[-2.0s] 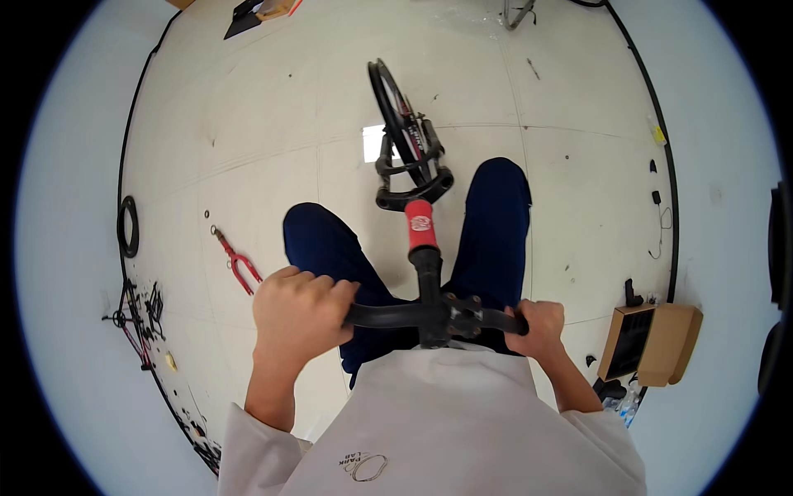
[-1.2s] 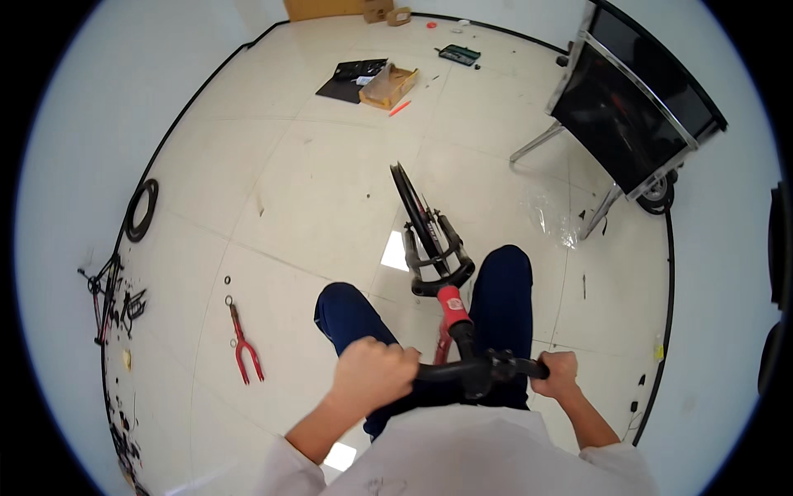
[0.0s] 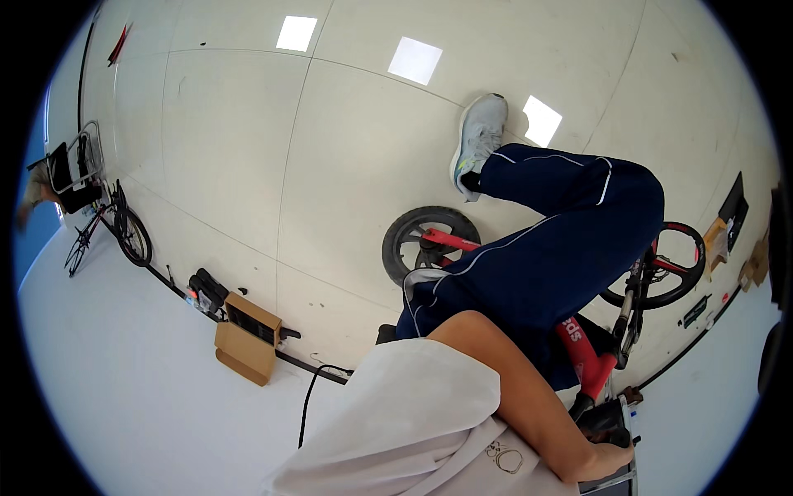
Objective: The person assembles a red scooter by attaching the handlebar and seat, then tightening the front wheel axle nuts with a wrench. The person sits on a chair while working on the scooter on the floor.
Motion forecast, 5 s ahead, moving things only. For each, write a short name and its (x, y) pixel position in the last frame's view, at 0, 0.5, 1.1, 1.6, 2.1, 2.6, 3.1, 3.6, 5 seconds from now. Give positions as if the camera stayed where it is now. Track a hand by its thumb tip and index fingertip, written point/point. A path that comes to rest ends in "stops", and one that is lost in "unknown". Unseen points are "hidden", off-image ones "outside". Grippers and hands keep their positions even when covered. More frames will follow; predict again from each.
red balance bike (scooter): (572, 337) (575, 336) (597, 291) (624, 270) (638, 263) (638, 268) (638, 264) (640, 263) (634, 254)
left hand: (589, 426)/(594, 430) (589, 427)/(593, 431) (673, 382)/(672, 377) (441, 417)/(448, 410) (424, 329)/(424, 324) (476, 263)/(470, 228) (484, 248)/(474, 230) (491, 251)/(476, 232) (490, 262)/(479, 246)
right hand: (539, 416)/(538, 427) (546, 421)/(545, 430) (564, 419)/(562, 426) (631, 374)/(621, 386) (661, 364)/(654, 382) (647, 381)/(643, 399) (652, 379)/(645, 399) (648, 381)/(638, 400) (651, 384)/(640, 402)

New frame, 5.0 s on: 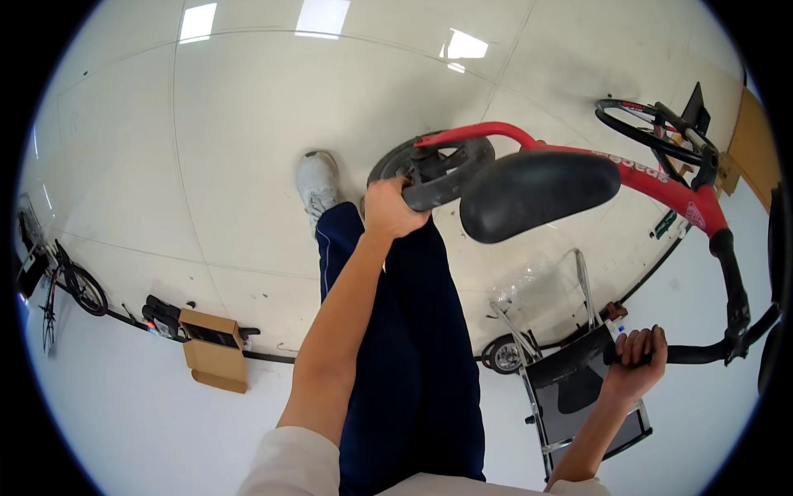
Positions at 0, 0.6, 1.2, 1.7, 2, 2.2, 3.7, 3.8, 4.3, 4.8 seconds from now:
red balance bike (scooter): (613, 167) (637, 162) (671, 266) (708, 389) (701, 402) (689, 393) (689, 382) (687, 380) (680, 394) (687, 391)
left hand: (428, 205)/(410, 188) (337, 245)/(319, 222) (253, 327)/(219, 295) unknown
right hand: (659, 326)/(649, 349) (669, 293)/(663, 319) (656, 384)/(643, 405) (652, 407)/(638, 423) (618, 386)/(608, 400) (597, 387)/(588, 400) (585, 358)/(574, 371) (584, 365)/(573, 378) (589, 375)/(577, 386) (585, 382)/(576, 396)

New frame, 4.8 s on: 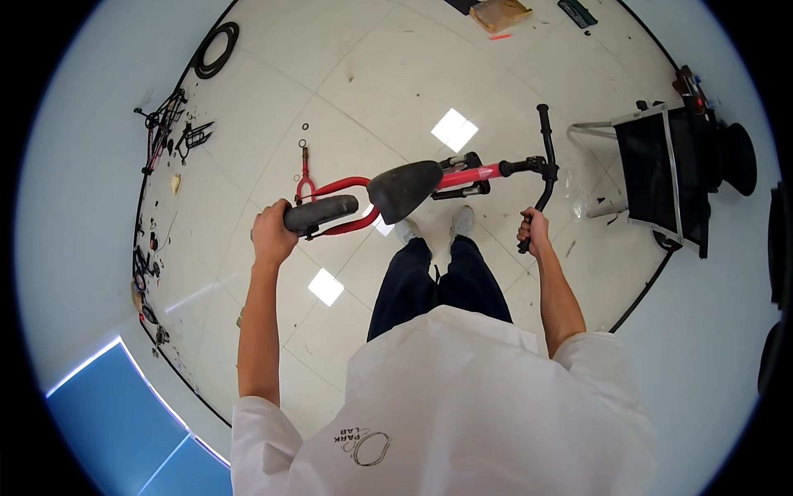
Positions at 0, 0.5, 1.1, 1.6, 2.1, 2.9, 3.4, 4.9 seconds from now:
red balance bike (scooter): (446, 180) (434, 188) (447, 181) (433, 172) (455, 151) (510, 72) (541, 58) (655, 39)
left hand: (290, 225)/(288, 211) (321, 259)/(308, 239) (402, 224)/(393, 232) (366, 183)/(345, 194) (383, 157)/(357, 166) (438, 76)/(417, 78) (478, 63)/(462, 69) (628, 26)/(616, 27)
right hand: (523, 210)/(532, 220) (515, 195)/(523, 202) (508, 198)/(519, 205) (531, 200)/(536, 209) (529, 191)/(535, 199) (571, 117)/(575, 126) (601, 111)/(605, 120) (683, 68)/(685, 74)

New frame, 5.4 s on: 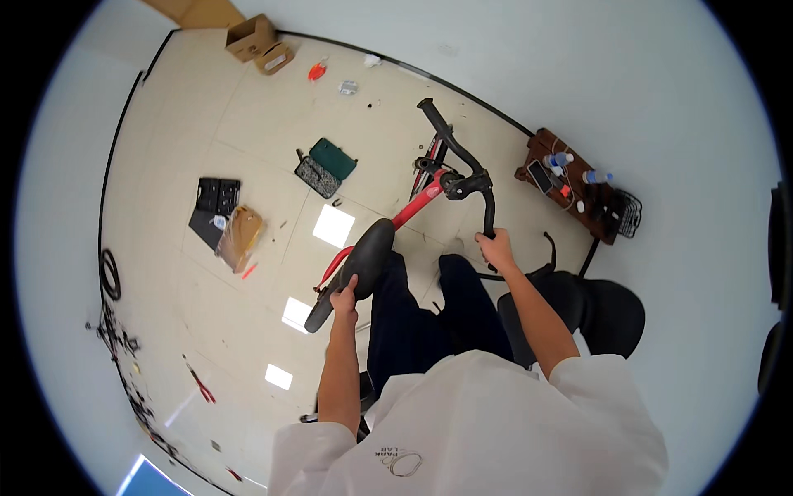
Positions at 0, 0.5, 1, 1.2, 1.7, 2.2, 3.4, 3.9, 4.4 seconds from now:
red balance bike (scooter): (406, 213) (439, 218) (448, 275) (456, 300) (458, 338) (469, 326) (454, 323) (462, 325) (464, 311)
left hand: (353, 275)/(349, 276) (429, 287)/(428, 291) (455, 319)/(455, 323) (465, 333)/(466, 335) (457, 354)/(459, 350) (450, 349)/(450, 346) (431, 341)/(426, 345) (446, 366)/(440, 363) (453, 350)/(445, 352)
right hand: (476, 235)/(481, 245) (514, 214)/(521, 217) (510, 255)/(518, 249) (514, 282)/(523, 281) (484, 334)/(487, 330) (503, 326)/(509, 318) (500, 320)/(504, 314) (478, 333)/(480, 326) (492, 318)/(491, 311)

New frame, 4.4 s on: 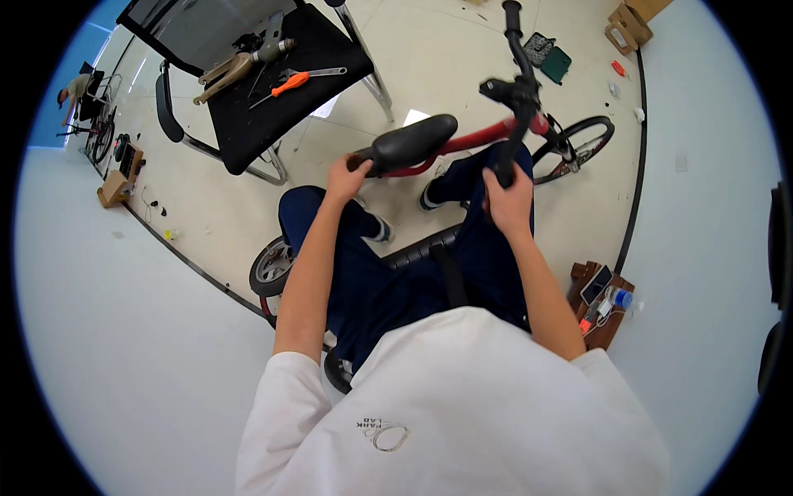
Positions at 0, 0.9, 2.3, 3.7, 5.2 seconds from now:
red balance bike (scooter): (471, 140) (532, 129) (504, 152) (500, 153) (467, 120)
left hand: (369, 161)/(358, 157) (472, 154)/(447, 155) (467, 173)/(452, 162) (471, 145)/(452, 145) (446, 163)/(432, 176)
right hand: (486, 171)/(491, 173) (615, 213)/(624, 229) (515, 218)/(512, 222) (555, 122)/(566, 130) (558, 77)/(560, 75)

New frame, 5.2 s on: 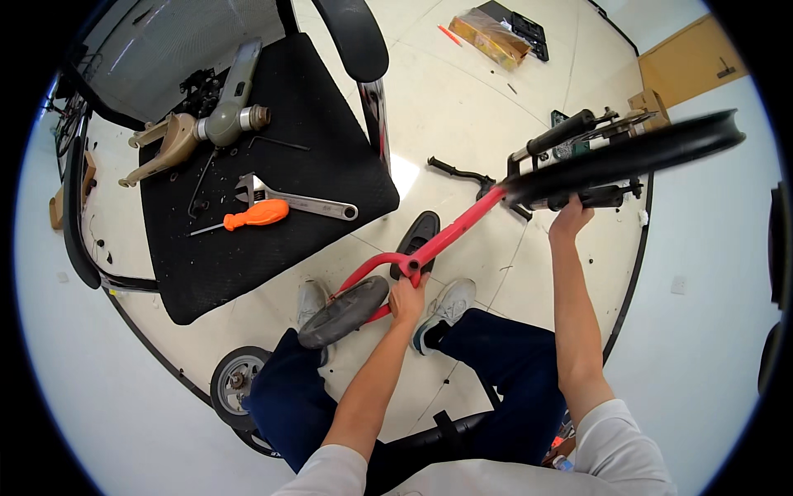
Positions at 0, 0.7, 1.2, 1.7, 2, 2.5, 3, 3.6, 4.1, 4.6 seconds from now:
red balance bike (scooter): (456, 228) (446, 248) (446, 255) (449, 253) (443, 256) (447, 245) (442, 245) (439, 238) (440, 245) (444, 246)
left hand: (427, 273)/(410, 283) (413, 302)/(403, 294) (364, 351)/(350, 329) (354, 359)/(341, 340) (363, 350)/(352, 336) (358, 355)/(346, 338) (361, 348)/(347, 332) (368, 328)/(351, 311) (372, 339)/(356, 321) (375, 336)/(362, 317)
right hand: (568, 185)/(570, 182) (548, 204)/(552, 202) (542, 211)/(551, 209) (456, 292)/(459, 282) (427, 327)/(424, 324) (377, 326)/(374, 323) (367, 327)/(362, 325) (365, 324)/(362, 321) (371, 325)/(367, 324) (365, 319)/(359, 321)

